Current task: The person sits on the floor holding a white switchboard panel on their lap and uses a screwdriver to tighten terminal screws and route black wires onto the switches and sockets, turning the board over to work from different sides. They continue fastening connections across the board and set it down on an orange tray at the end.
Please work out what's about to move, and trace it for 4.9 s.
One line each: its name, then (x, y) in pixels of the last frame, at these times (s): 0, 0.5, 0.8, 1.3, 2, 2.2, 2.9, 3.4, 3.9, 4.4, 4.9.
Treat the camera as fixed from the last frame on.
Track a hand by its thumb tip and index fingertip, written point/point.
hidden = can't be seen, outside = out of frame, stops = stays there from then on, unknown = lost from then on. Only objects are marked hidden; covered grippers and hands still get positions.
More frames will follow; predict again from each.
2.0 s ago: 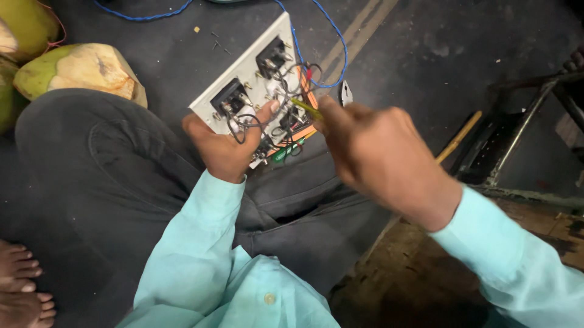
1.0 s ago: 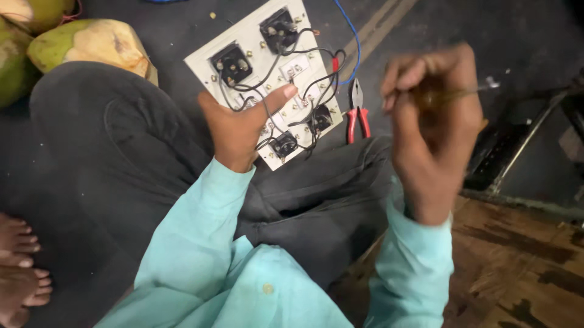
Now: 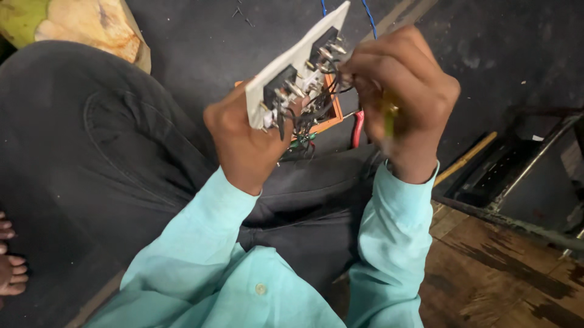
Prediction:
white switchboard panel: (297, 77) (297, 78) (293, 85) (293, 91) (300, 95) (297, 94) (299, 102) (308, 103) (300, 105) (300, 100) (302, 99)
yellow screwdriver: (391, 114) (403, 100) (396, 101) (394, 99) (391, 104) (383, 106) (375, 119) (399, 109) (378, 114) (391, 141) (378, 148)
left hand: (294, 104)/(281, 83) (300, 104)/(290, 87) (303, 104)/(292, 92) (296, 109)/(298, 96) (313, 109)/(300, 99) (297, 115)/(300, 100) (318, 118)/(303, 99) (305, 120)/(306, 107) (316, 122)/(304, 104) (308, 117)/(299, 101) (317, 118)/(306, 107)
right hand: (352, 76)/(353, 66) (348, 75)/(349, 70) (344, 74)/(346, 64) (345, 75)/(347, 67) (354, 81)/(352, 75) (360, 84)/(355, 79) (364, 86)/(357, 82) (353, 87)/(356, 83) (367, 93)/(359, 89) (350, 101)/(361, 99) (347, 109)/(360, 104)

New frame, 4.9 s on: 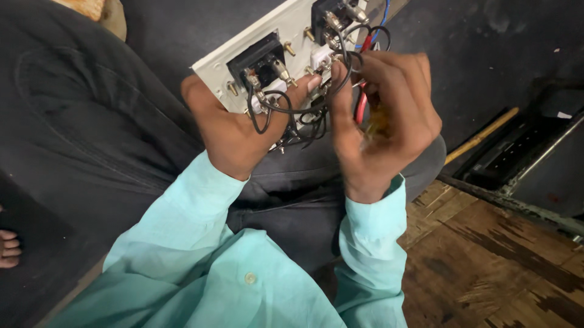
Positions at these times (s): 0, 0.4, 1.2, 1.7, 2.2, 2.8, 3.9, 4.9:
white switchboard panel: (287, 62) (284, 59) (310, 64) (318, 68) (313, 71) (302, 86) (289, 78) (291, 77)
yellow screwdriver: (377, 123) (380, 127) (411, 121) (434, 123) (439, 122) (428, 112) (388, 117) (404, 113)
left hand: (305, 86)/(292, 72) (299, 91)/(288, 69) (319, 87)/(302, 69) (317, 89)/(306, 67) (319, 97)/(307, 82) (321, 99)/(304, 79) (316, 94)/(303, 64) (315, 93)/(299, 65)
right hand: (341, 74)/(357, 67) (344, 69)/(358, 68) (370, 59)/(377, 55) (373, 66)/(380, 66) (378, 72)/(383, 63) (372, 72)/(385, 68) (357, 60)/(370, 54) (358, 63)/(377, 48)

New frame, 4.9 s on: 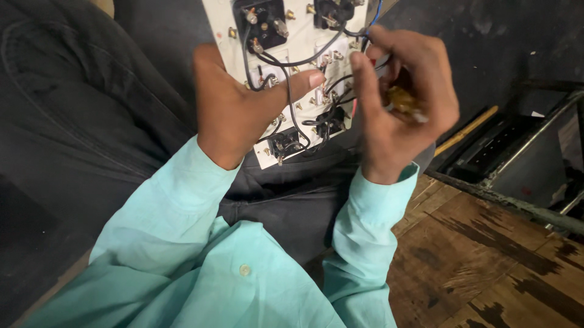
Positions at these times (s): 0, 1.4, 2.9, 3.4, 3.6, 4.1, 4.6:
white switchboard panel: (294, 64) (319, 72) (322, 69) (325, 69) (326, 69) (305, 70) (304, 56)
yellow screwdriver: (403, 102) (423, 111) (428, 119) (429, 116) (432, 115) (455, 108) (405, 126)
left hand: (317, 80)/(302, 52) (319, 97)/(309, 70) (328, 95)/(312, 73) (333, 93)/(313, 67) (332, 94)/(318, 67) (323, 86)/(312, 59) (319, 81)/(307, 48)
right hand: (360, 52)/(380, 37) (370, 72)/(374, 69) (374, 71)/(377, 74) (372, 71)/(375, 75) (370, 73)/(377, 74) (405, 105)/(443, 54) (395, 122)/(420, 114)

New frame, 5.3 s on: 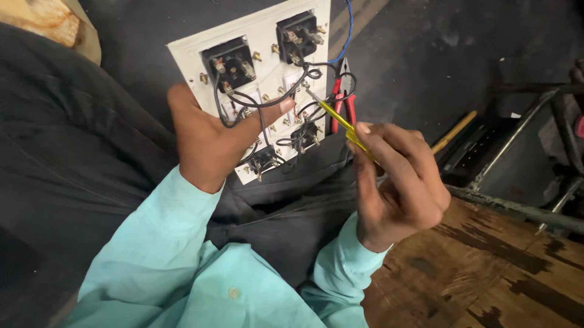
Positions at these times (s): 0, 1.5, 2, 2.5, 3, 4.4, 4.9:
white switchboard panel: (265, 87) (267, 81) (257, 80) (259, 81) (255, 80) stops
left hand: (284, 110)/(259, 79) (262, 115)/(232, 80) (255, 111)/(223, 74) (256, 113)/(229, 76) (254, 114)/(214, 79) (256, 112)/(216, 77) (259, 111)/(222, 80)

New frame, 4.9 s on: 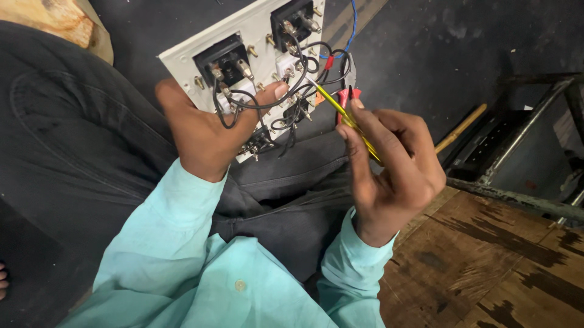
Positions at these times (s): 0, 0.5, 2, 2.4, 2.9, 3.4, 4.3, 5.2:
white switchboard panel: (255, 71) (256, 72) (275, 75) (265, 69) (264, 65) (282, 79) (268, 54) (220, 52)
yellow screwdriver: (352, 124) (352, 123) (352, 130) (340, 114) (345, 111) (334, 119) (330, 120) (331, 66)
left hand: (261, 103)/(224, 73) (265, 100)/(220, 67) (271, 90)/(257, 68) (261, 89)/(246, 57) (263, 86)/(245, 69) (262, 101)/(250, 74) (261, 82)/(242, 58) (240, 62)/(216, 22)
right hand: (341, 122)/(363, 102) (340, 121)/(361, 101) (345, 132)/(366, 116) (355, 110)/(344, 120) (336, 107)/(345, 97) (350, 108)/(325, 121) (343, 116)/(321, 122) (316, 78)/(310, 67)

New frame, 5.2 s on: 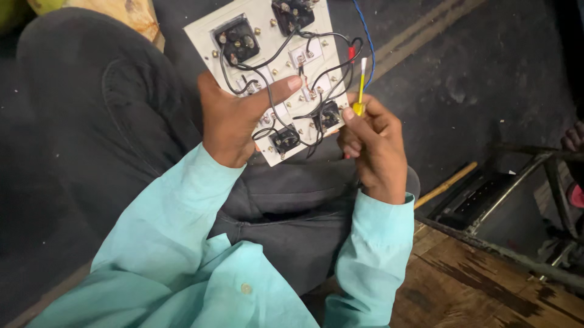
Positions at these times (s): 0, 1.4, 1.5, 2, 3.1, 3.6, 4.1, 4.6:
white switchboard panel: (274, 75) (275, 83) (278, 82) (278, 85) (303, 90) (306, 92) (308, 97) (304, 96)
yellow screwdriver: (360, 104) (363, 116) (366, 116) (366, 118) (353, 116) (358, 120) (360, 118) (354, 115)
left hand: (295, 86)/(282, 52) (297, 90)/(281, 65) (298, 97)/(286, 67) (299, 98)/(282, 67) (302, 104)/(301, 85) (306, 112)/(300, 87) (307, 121)/(289, 95) (318, 110)/(308, 94)
right hand: (345, 111)/(341, 101) (337, 121)/(346, 112) (341, 121)/(349, 111) (336, 121)/(351, 112) (324, 102)/(334, 103) (328, 105)/(335, 109) (335, 109)/(348, 99) (326, 108)/(342, 98)

